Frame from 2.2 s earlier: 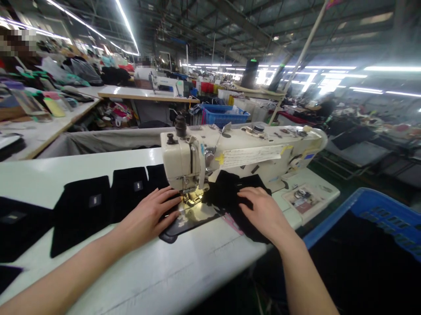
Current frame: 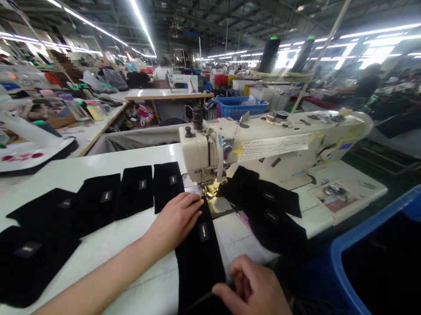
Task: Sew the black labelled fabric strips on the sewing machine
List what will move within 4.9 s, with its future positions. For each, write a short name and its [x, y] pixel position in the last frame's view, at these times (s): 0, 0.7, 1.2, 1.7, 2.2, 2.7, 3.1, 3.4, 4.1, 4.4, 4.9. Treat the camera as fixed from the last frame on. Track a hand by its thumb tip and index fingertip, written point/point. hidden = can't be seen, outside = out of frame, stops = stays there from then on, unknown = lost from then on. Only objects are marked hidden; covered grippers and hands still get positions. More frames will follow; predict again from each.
black labelled fabric strip: [199, 254] [197, 244] [196, 243] [196, 240] [196, 224] [195, 215] [193, 204] [191, 196] [184, 181] [182, 176] [181, 174]
black labelled fabric strip: [276, 227] [276, 227] [276, 227] [276, 227] [276, 227] [276, 227] [276, 227] [276, 227] [276, 227] [276, 227] [271, 212]
left hand: [200, 210]/[207, 205] [200, 204]/[207, 198] [200, 204]/[206, 197] [199, 201]/[204, 194] [208, 275]/[220, 268] [205, 269]/[219, 257] [204, 252]/[215, 236] [202, 239]/[211, 226] [200, 215]/[207, 207] [198, 205]/[205, 199] [197, 202]/[205, 194]
right hand: [218, 279]/[226, 282] [224, 266]/[215, 259] [225, 265]/[215, 258] [224, 264]/[214, 255] [226, 270]/[215, 261] [221, 259]/[212, 253] [217, 240]/[209, 235] [214, 231]/[208, 225] [235, 216]/[229, 211] [255, 205]/[252, 196] [258, 202]/[256, 196]

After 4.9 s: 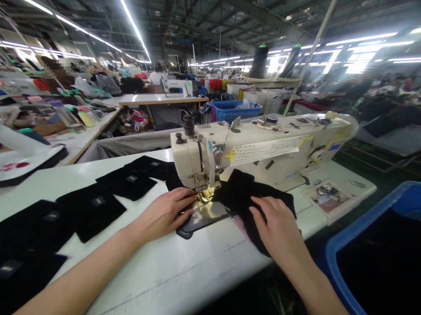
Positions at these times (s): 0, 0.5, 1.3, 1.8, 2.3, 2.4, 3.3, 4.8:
black labelled fabric strip: [175, 180] [175, 180] [159, 183] stops
black labelled fabric strip: [263, 217] [274, 210] [232, 257] [191, 258] [194, 261] [194, 261] [191, 251] [193, 245]
left hand: [192, 208]/[200, 200] [191, 209]/[199, 201] [183, 222]/[191, 223] [192, 203]/[190, 202] [199, 203]/[199, 205] [198, 205]/[197, 206] [196, 210]/[203, 206] [194, 212]/[200, 204]
right hand: [253, 206]/[251, 199] [297, 205]/[296, 195] [235, 218]/[233, 220] [215, 272]/[216, 287] [209, 285]/outside [211, 283]/outside [222, 279]/[210, 274] [221, 277]/[210, 269]

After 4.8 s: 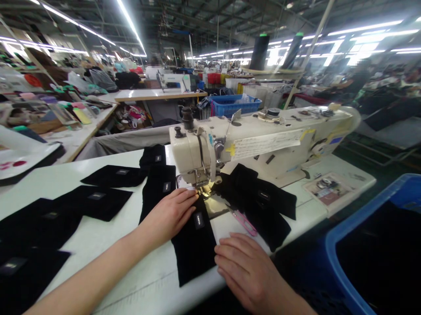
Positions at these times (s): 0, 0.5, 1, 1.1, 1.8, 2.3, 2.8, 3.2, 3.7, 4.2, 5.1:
black labelled fabric strip: [194, 239] [192, 224] [188, 203] [188, 201] [184, 189] [180, 182] [179, 179] [178, 177] [177, 177] [174, 196] [141, 252]
left hand: [194, 207]/[200, 199] [192, 196]/[198, 192] [198, 242]/[208, 232] [198, 244]/[209, 232] [195, 222]/[203, 212] [194, 209]/[201, 203] [193, 204]/[202, 196] [194, 204]/[201, 197] [192, 204]/[200, 197] [186, 231]/[193, 211] [147, 224]/[145, 220]
right hand: [223, 269]/[212, 262] [215, 249]/[207, 246] [208, 233]/[204, 231] [207, 230]/[204, 229] [206, 220]/[200, 213] [210, 232]/[204, 227] [212, 231]/[205, 229] [212, 231]/[205, 228] [212, 232]/[205, 229] [217, 234]/[209, 233] [161, 215]/[155, 217]

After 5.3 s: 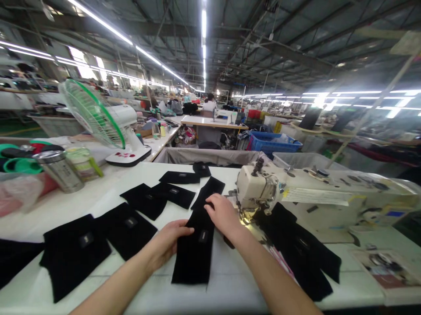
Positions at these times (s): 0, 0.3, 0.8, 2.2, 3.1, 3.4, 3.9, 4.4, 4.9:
black labelled fabric strip: [209, 192] [210, 191] [192, 218] [203, 209] [194, 253] [193, 252] [192, 249] [192, 249] hidden
black labelled fabric strip: [195, 248] [187, 256] [187, 259] [192, 246] hidden hidden hidden hidden hidden
black labelled fabric strip: [201, 169] [201, 169] [201, 169] [201, 169] [201, 169] [201, 169] [201, 169] [203, 161] [192, 237]
left hand: [197, 233]/[197, 228] [187, 238]/[188, 232] [186, 234]/[190, 225] [189, 228]/[194, 217] [193, 229]/[197, 217] [192, 235]/[197, 217] [190, 229]/[193, 219] [187, 226]/[192, 223] [185, 224]/[194, 221]
right hand: [205, 207]/[205, 205] [194, 210]/[198, 205] [201, 236]/[191, 231] [215, 215]/[197, 205] [203, 212]/[202, 209] [205, 210]/[205, 211] [198, 185]/[201, 182] [198, 166]/[200, 161] [190, 262]/[177, 253]

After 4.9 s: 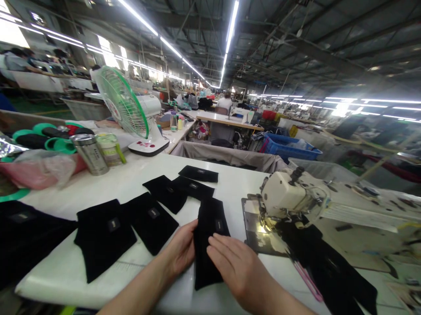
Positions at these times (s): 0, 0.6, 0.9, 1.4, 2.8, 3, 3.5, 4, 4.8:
black labelled fabric strip: [212, 234] [209, 236] [211, 248] [211, 244] hidden hidden hidden hidden hidden
black labelled fabric strip: [194, 188] [194, 188] [194, 188] [189, 184] [209, 234] [209, 235] [213, 231] [212, 232] [210, 234]
left hand: [207, 221]/[216, 219] [200, 210]/[212, 214] [211, 225]/[213, 219] [204, 218]/[210, 217] [202, 215]/[206, 211] [205, 215]/[206, 210] [202, 212]/[204, 206] [199, 210]/[204, 207] [199, 215]/[205, 210]
right hand: [222, 265]/[207, 252] [216, 274]/[202, 264] [211, 210]/[206, 212] [205, 184]/[202, 182] [208, 207]/[211, 210] [204, 212]/[207, 209] [210, 205]/[212, 208] [208, 202]/[211, 207] [212, 182]/[212, 180]

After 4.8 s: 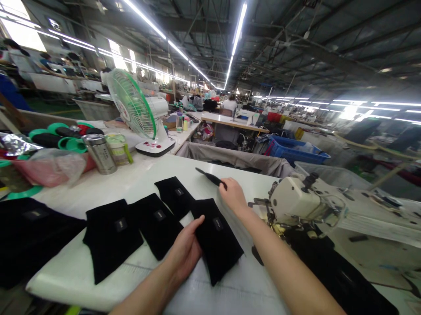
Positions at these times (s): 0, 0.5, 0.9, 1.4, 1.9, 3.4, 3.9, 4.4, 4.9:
black labelled fabric strip: [210, 178] [213, 233] [217, 240] [217, 239] [213, 241] hidden hidden hidden hidden
black labelled fabric strip: [175, 196] [175, 196] [175, 196] [175, 196] [175, 196] [210, 241] [210, 235] [216, 238] [219, 241]
left hand: [206, 217]/[212, 213] [204, 217]/[212, 217] [206, 218]/[214, 216] [210, 220]/[212, 210] [209, 216]/[210, 209] [203, 217]/[209, 214] [187, 206]/[207, 207] [205, 214]/[209, 212] [207, 214]/[213, 211]
right hand: [218, 184]/[218, 181] [226, 248]/[214, 244] [219, 216]/[217, 219] [218, 208]/[219, 210] [220, 212]/[218, 210] [215, 231]/[209, 221] [224, 225]/[222, 216] [232, 225]/[230, 221] [218, 204]/[221, 208]

